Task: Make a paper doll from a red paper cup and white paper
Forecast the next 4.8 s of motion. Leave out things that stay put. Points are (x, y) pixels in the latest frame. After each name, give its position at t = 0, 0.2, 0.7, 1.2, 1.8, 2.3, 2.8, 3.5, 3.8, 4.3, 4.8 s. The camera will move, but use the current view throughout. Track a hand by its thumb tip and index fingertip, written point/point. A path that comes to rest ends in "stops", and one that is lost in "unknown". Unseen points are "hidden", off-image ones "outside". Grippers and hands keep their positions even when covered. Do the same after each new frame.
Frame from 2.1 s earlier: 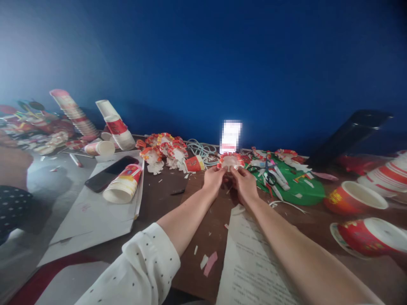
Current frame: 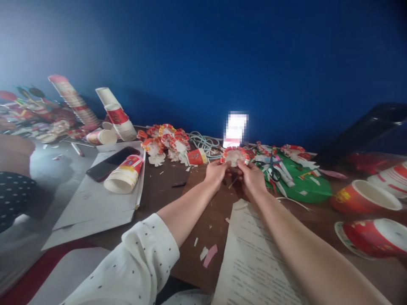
red and white paper cup cutout: (235, 156) (235, 156) (222, 153) (226, 155) (227, 155) (228, 154) (236, 157) (239, 162) (239, 162) (237, 161) (236, 165)
thin wooden stick: (232, 183) (232, 183) (232, 183) (232, 183) (233, 178) (247, 183) (247, 195) stops
left hand: (231, 161)/(229, 165) (231, 161)/(229, 164) (221, 159)/(220, 160) (224, 160)/(222, 160) (224, 161)/(223, 161) (223, 159)/(223, 159) (230, 162)/(230, 162) stops
right hand: (237, 159)/(238, 165) (237, 160)/(239, 166) (244, 162)/(244, 159) unknown

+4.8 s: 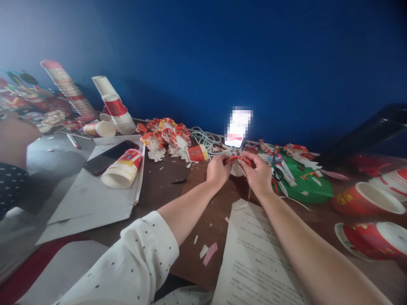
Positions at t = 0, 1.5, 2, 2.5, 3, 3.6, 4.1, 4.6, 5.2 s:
left hand: (231, 161)/(231, 159) (234, 162)/(228, 155) (231, 161)/(226, 155) (236, 162)/(233, 158) (236, 162)/(233, 159) (235, 162)/(233, 160) (235, 163)/(233, 162) (229, 167)/(228, 162) (222, 172)/(215, 166)
right hand: (240, 159)/(242, 153) (237, 161)/(244, 156) (239, 160)/(246, 154) (237, 161)/(243, 157) (240, 160)/(243, 158) (236, 161)/(239, 161) (235, 162)/(237, 164) (260, 151)/(260, 150) (251, 170)/(255, 167)

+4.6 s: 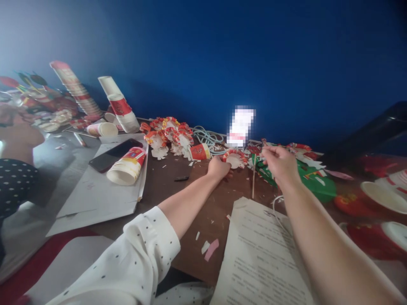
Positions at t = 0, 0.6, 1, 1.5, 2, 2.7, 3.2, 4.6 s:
red and white paper cup cutout: (235, 159) (234, 164) (234, 164) (231, 167) (231, 167) hidden hidden (232, 167)
black pen: hidden hidden hidden hidden (246, 145) (242, 158) (233, 170) (253, 184)
left hand: (231, 166)/(230, 160) (224, 170)/(217, 164) (234, 182)/(240, 173) (230, 186)/(231, 183) (231, 184)/(231, 182) (233, 165)/(232, 161) (232, 166)/(229, 172) (233, 182)/(230, 185)
right hand: (263, 149)/(262, 148) (253, 168)/(257, 166) (254, 174)/(255, 170) (255, 153)/(255, 154) (242, 153)/(244, 154) (235, 170)/(231, 168) (243, 175)/(238, 158) (246, 166)/(245, 158)

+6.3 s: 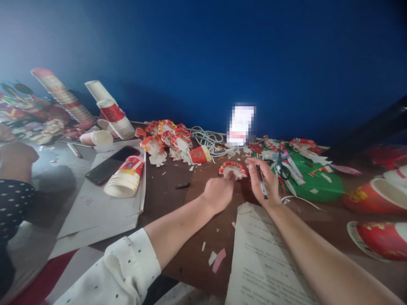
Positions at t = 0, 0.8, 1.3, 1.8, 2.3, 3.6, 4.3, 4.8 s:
left hand: (228, 187)/(234, 176) (230, 186)/(238, 174) (232, 186)/(239, 176) (234, 181)/(238, 174) (233, 181)/(235, 180) (226, 184)/(233, 170) (226, 182)/(234, 170) (226, 183)/(226, 185)

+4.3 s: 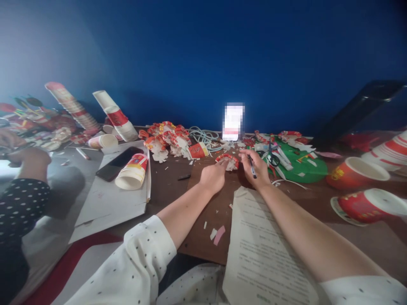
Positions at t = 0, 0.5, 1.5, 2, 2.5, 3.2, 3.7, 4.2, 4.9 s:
left hand: (222, 171)/(229, 161) (222, 172)/(223, 175) (223, 171)/(227, 158) (226, 179)/(230, 167) (225, 178)/(225, 166) (231, 179)/(237, 162) (227, 179)/(232, 163) (221, 171)/(221, 167) (223, 174)/(222, 170)
right hand: (243, 155)/(240, 152) (243, 156)/(240, 152) (244, 156)/(241, 152) (243, 157)/(240, 153) (241, 160)/(238, 156) (240, 161)/(237, 157) stops

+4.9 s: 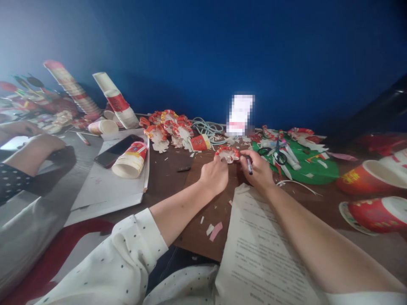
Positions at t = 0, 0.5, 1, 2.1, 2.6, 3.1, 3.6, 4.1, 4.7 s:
red and white paper cup cutout: (228, 154) (227, 154) (223, 154) (228, 148) (227, 148) (228, 150) (227, 145) (226, 143) (221, 148)
black pen: (249, 165) (245, 171) (235, 167) stops
white stapler: (292, 158) (292, 158) (292, 158) hidden (286, 152) (277, 147) (267, 140) (256, 143) (243, 156)
left hand: (225, 169)/(224, 164) (226, 166)/(226, 164) (226, 168)/(226, 167) (227, 160)/(227, 162) (223, 155)/(225, 153) (227, 156)/(228, 154) (225, 153)/(227, 151) (222, 153)/(225, 148) (229, 146)/(232, 154)
right hand: (243, 158)/(241, 153) (248, 163)/(243, 156) (238, 160)/(226, 145) (286, 138)/(285, 131) (282, 168)/(293, 170) unknown

